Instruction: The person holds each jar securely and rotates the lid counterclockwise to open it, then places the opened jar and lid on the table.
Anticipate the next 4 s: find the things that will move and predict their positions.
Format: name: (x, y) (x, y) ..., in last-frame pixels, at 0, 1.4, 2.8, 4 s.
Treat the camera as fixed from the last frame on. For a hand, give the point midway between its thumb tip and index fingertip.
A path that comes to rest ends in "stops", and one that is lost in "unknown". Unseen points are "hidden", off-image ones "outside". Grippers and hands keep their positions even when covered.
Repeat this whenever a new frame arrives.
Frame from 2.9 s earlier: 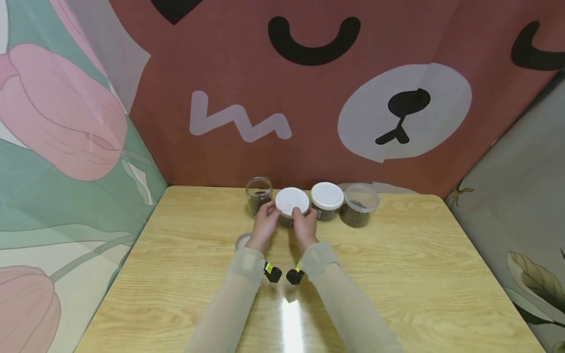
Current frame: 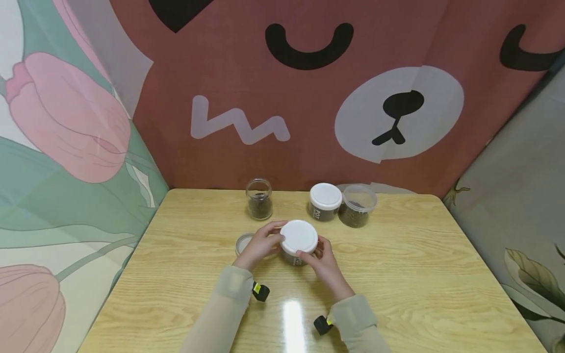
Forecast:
left hand: (288, 230) (298, 234) (321, 242) (319, 248)

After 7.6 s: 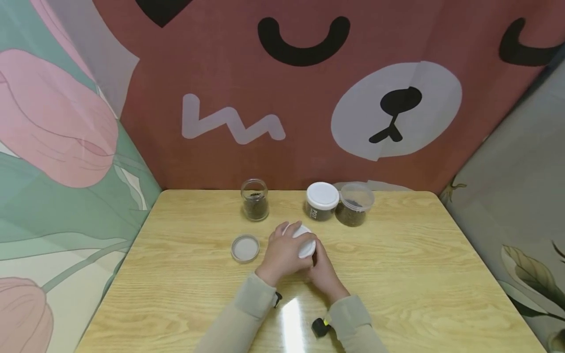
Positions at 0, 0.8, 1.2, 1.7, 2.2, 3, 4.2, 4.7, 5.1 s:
left hand: (314, 248) (317, 241) (316, 238) (314, 233) (317, 235) (314, 247) (314, 235) (316, 248) (317, 244)

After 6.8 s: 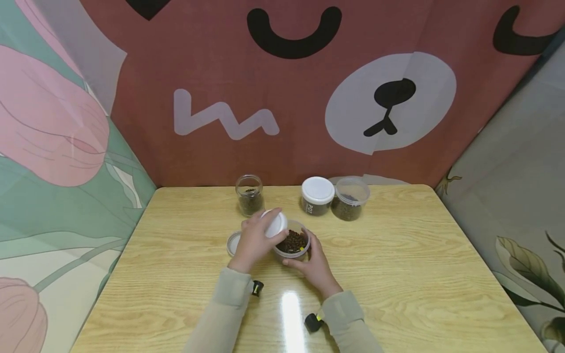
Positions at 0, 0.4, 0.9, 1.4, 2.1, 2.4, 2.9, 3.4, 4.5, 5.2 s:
white plastic jar lid: (274, 224) (260, 218) (233, 227) (217, 225) (208, 232) (203, 233) (203, 236) (206, 237) (212, 241) (213, 243)
left hand: (286, 220) (269, 211) (235, 206) (214, 209) (200, 218) (193, 222) (188, 227) (188, 229) (195, 239) (196, 243)

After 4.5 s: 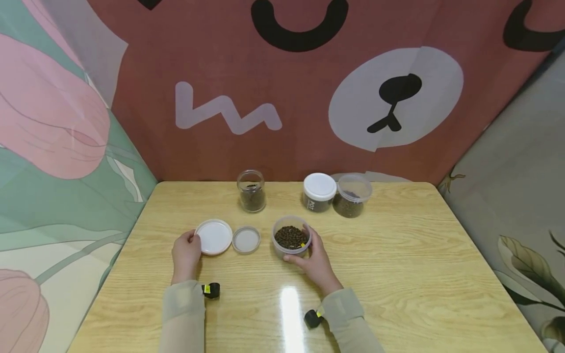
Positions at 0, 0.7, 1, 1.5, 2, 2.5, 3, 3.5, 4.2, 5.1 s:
clear plastic jar of brown pellets: (291, 239) (291, 239) (291, 239) (291, 239) (291, 240) (291, 240) (291, 240) (291, 240) (291, 239) (284, 206)
left hand: (196, 234) (197, 238) (197, 238) (197, 240) (201, 235) (231, 230) (267, 235) (283, 240) (287, 240) (280, 208)

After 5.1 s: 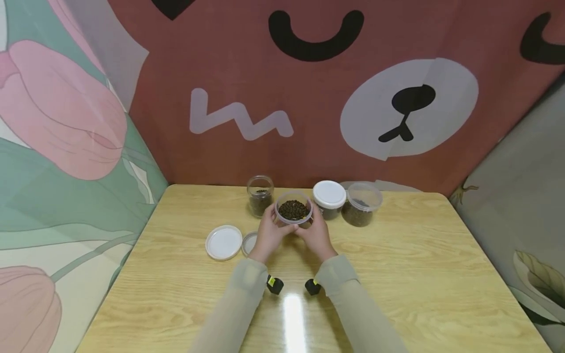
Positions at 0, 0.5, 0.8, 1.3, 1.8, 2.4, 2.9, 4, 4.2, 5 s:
left hand: (289, 213) (287, 205) (287, 205) (285, 207) (284, 208) (284, 208) (288, 215) (319, 205) (323, 201) (326, 204)
right hand: (302, 212) (300, 203) (299, 203) (297, 204) (297, 203) (296, 203) (303, 210) (341, 208) stops

